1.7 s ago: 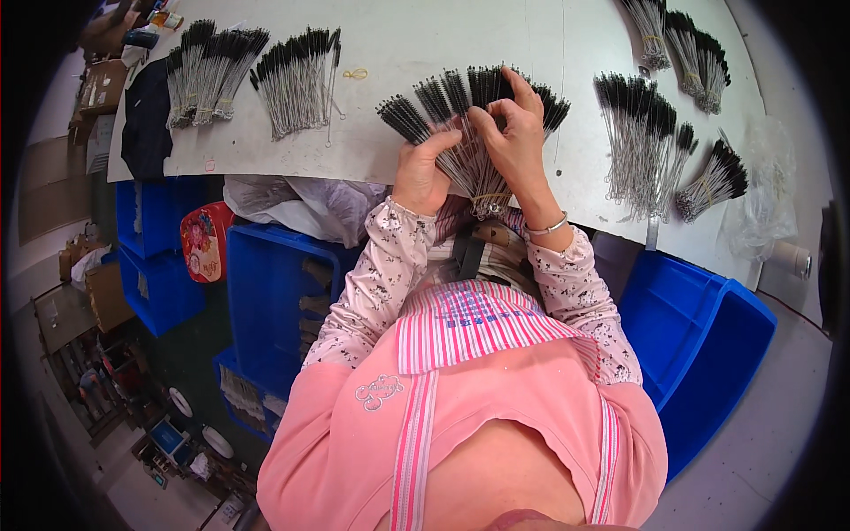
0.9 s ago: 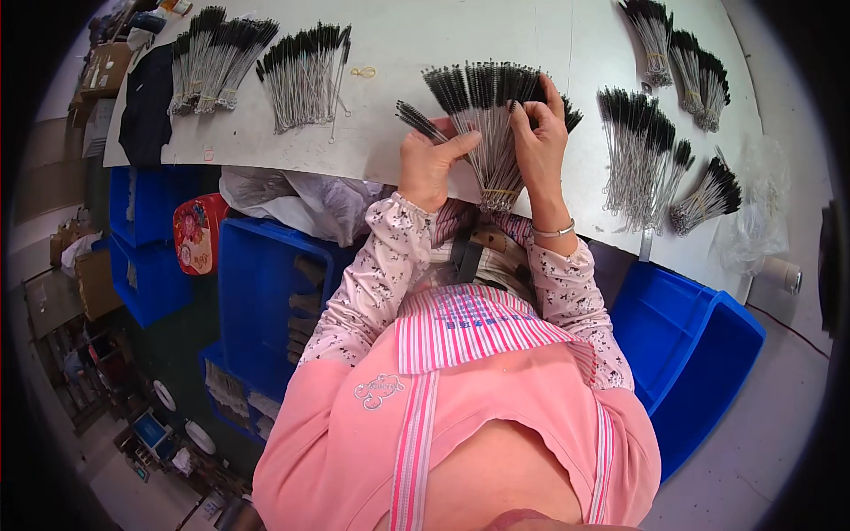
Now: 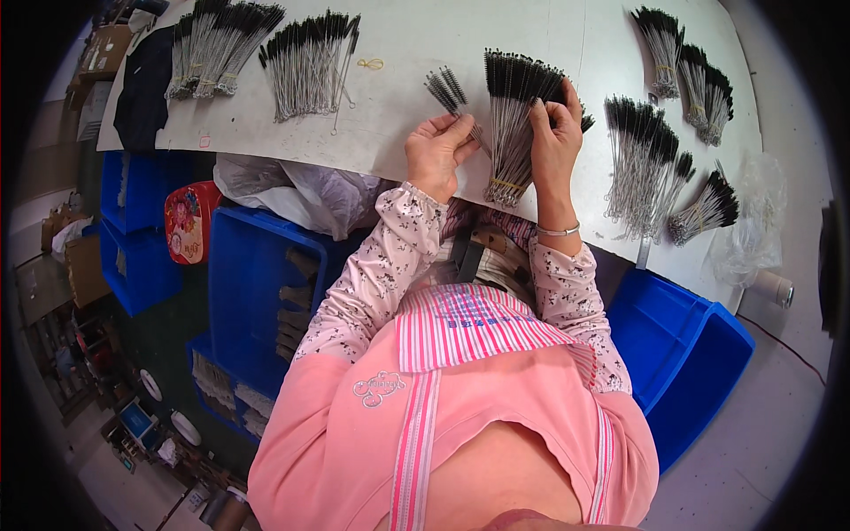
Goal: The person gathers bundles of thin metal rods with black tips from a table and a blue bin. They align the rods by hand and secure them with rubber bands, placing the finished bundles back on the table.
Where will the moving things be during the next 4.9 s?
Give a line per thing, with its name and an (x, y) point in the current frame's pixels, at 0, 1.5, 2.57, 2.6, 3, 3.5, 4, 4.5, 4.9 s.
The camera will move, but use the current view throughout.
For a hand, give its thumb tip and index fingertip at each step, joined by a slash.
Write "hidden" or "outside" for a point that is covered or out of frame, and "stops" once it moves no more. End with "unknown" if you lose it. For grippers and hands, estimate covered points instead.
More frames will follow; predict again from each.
bundle of black-tipped metal rods: (515, 126) (514, 125) (515, 124) (515, 123) (513, 120) (511, 119) (520, 117) (522, 116) (500, 106)
yellow rubber band: (505, 185) (504, 181) (498, 176) (498, 175) (492, 175) (489, 173) (509, 169) (531, 178) (535, 196)
left hand: (464, 118)/(454, 116) (464, 117)/(469, 110) (501, 121)/(498, 111) (502, 121)/(498, 110) (496, 121)/(492, 107) (500, 130)/(502, 114) (508, 110)/(524, 116) (526, 112)/(559, 119) (534, 133)/(531, 106)
right hand: (535, 101)/(534, 112) (533, 99)/(531, 107) (515, 192)/(516, 183) (514, 193)/(516, 184) (509, 183)/(515, 181) (505, 188)/(507, 184) (533, 168)/(538, 164) (541, 182)/(547, 190) (551, 186)/(558, 201)

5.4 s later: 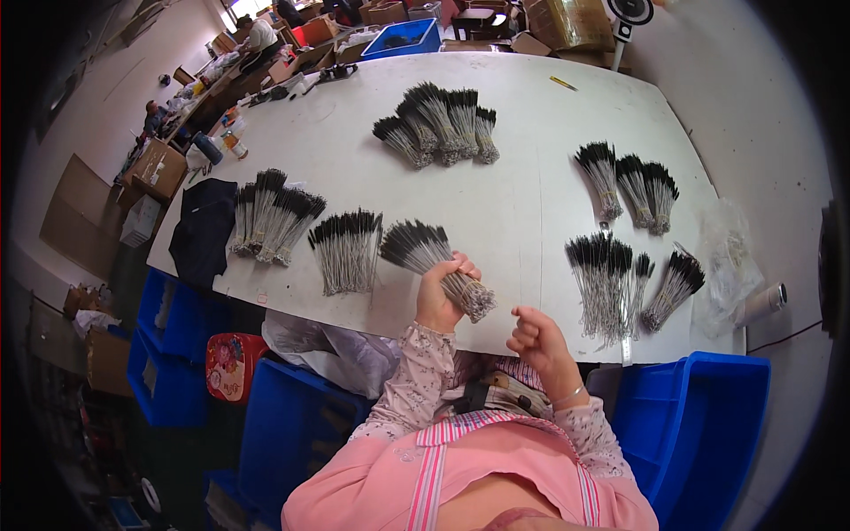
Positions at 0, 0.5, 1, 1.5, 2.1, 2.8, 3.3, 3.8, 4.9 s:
bundle of black-tipped metal rods: (437, 268) (413, 261) (454, 299) (454, 299) (475, 291) (535, 314) (543, 279) (570, 273) (505, 272)
bundle of black-tipped metal rods: hidden hidden hidden hidden (439, 285) (430, 302) (440, 268) (417, 240) (429, 258)
left hand: (459, 263)/(455, 259) (431, 263)/(432, 249) (460, 302)/(481, 289) (452, 301)/(457, 296) (460, 314)/(465, 298) (438, 285)/(441, 295) (461, 271)/(453, 269) (432, 262)/(398, 247) (436, 280)/(398, 246)
right hand: (511, 319)/(510, 322) (526, 327)/(525, 326) (534, 287)/(538, 285) (464, 290)/(457, 297) (461, 298)/(462, 293) (500, 310)/(503, 307) (532, 271)/(528, 285) (543, 262)/(551, 257) (482, 293)/(485, 302)

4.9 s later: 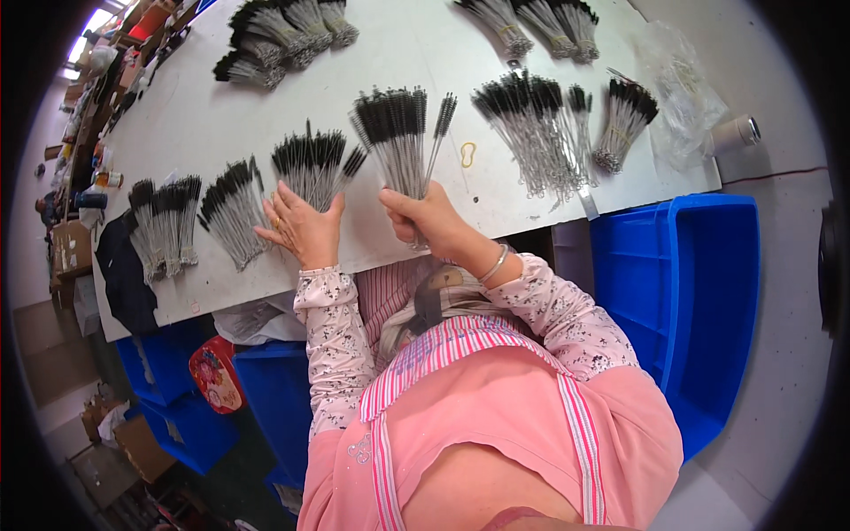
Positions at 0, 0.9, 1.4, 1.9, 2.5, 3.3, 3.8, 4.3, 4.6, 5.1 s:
bundle of black-tipped metal rods: (402, 159) (392, 206) (406, 223) (407, 214) (390, 197) (366, 198) (385, 204) (398, 218) (403, 220) (409, 219)
left hand: (336, 198)/(277, 184) (429, 250)/(428, 235) (422, 254)/(440, 233) (434, 247)/(436, 225) (428, 234)/(423, 218) (414, 229)/(401, 210) (416, 221)/(421, 214) (431, 238)/(437, 231) (415, 238)/(438, 234) (427, 243)/(437, 238)
right hand: (384, 196)/(394, 203) (435, 194)/(448, 165) (469, 152)/(474, 142) (513, 124)/(515, 117) (420, 179)/(416, 188) (408, 171)/(403, 178) (420, 178)/(418, 183) (423, 195)/(425, 209) (427, 199)/(426, 211) (425, 204)/(427, 208)

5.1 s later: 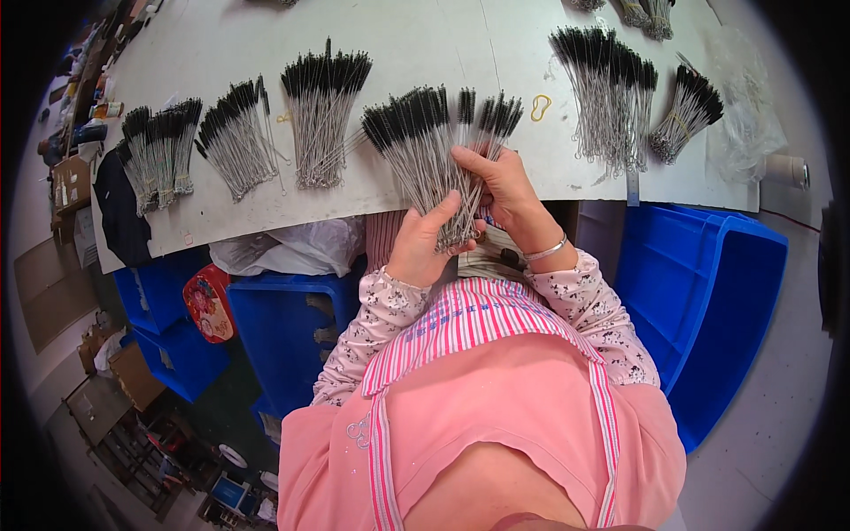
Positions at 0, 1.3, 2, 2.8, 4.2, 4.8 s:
bundle of black-tipped metal rods: (436, 162) (441, 154) (456, 145) (449, 150) (468, 144) (470, 150)
left hand: (453, 193)/(464, 188) (464, 197)/(452, 176) (474, 188)/(469, 168) (464, 178)/(459, 162) (457, 178)/(455, 150) (456, 178)/(442, 158)
right hand: (457, 147)/(458, 153) (465, 149)/(465, 151) (471, 143)/(467, 144) (468, 139)/(463, 143) (480, 141)/(475, 136) (468, 145)/(471, 136)

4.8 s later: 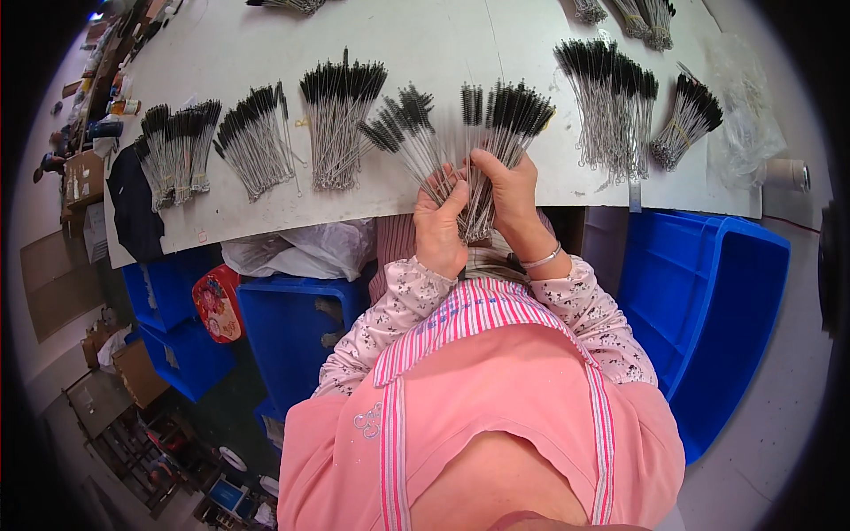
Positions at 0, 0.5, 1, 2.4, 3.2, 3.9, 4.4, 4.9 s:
bundle of black-tipped metal rods: (478, 157) (477, 152) (480, 150) (486, 151) (457, 22) (417, 18) stops
bundle of black-tipped metal rods: (339, 126) (339, 126) (339, 126) (339, 126) (344, 102) (329, 116) (355, 143) (370, 150)
left hand: (465, 184)/(452, 165) (466, 181)/(454, 164) (459, 178)/(457, 165) (482, 176)/(497, 170) (375, 146)/(319, 128) (354, 138)/(353, 126) (395, 156)/(394, 119) (411, 141)/(415, 128)
right hand: (476, 152)/(479, 144) (469, 155)/(473, 144) (475, 154)/(478, 146) (476, 154)/(466, 155) (435, 28)/(461, 5) (383, 79)/(394, 32) (403, 71)/(412, 57) (454, 180)/(436, 151)

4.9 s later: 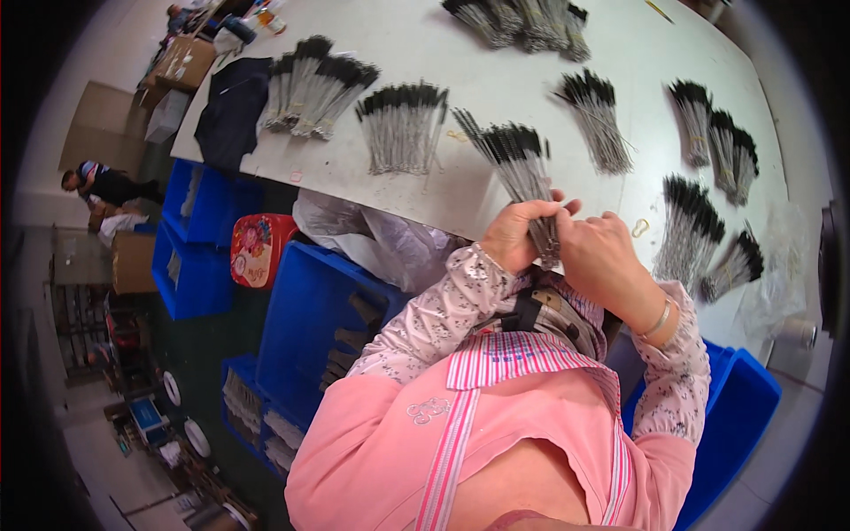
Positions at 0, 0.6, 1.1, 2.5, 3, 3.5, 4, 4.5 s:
bundle of black-tipped metal rods: (526, 190) (504, 188) (526, 205) (542, 302) (538, 237) (528, 206) (513, 196) (514, 198)
left hand: (554, 200)/(560, 192) (535, 136)/(547, 124) (559, 196)/(581, 187) (537, 352)/(553, 322) (547, 280)/(551, 269) (541, 261)/(539, 232) (532, 249)/(524, 218) (532, 250)/(524, 218)
right hand: (575, 245)/(571, 217) (515, 145)/(531, 145) (547, 199)/(556, 196) (578, 261)/(577, 204) (552, 230)/(542, 236) (573, 212)/(557, 210) (562, 197)/(550, 200) (548, 197)/(539, 197)

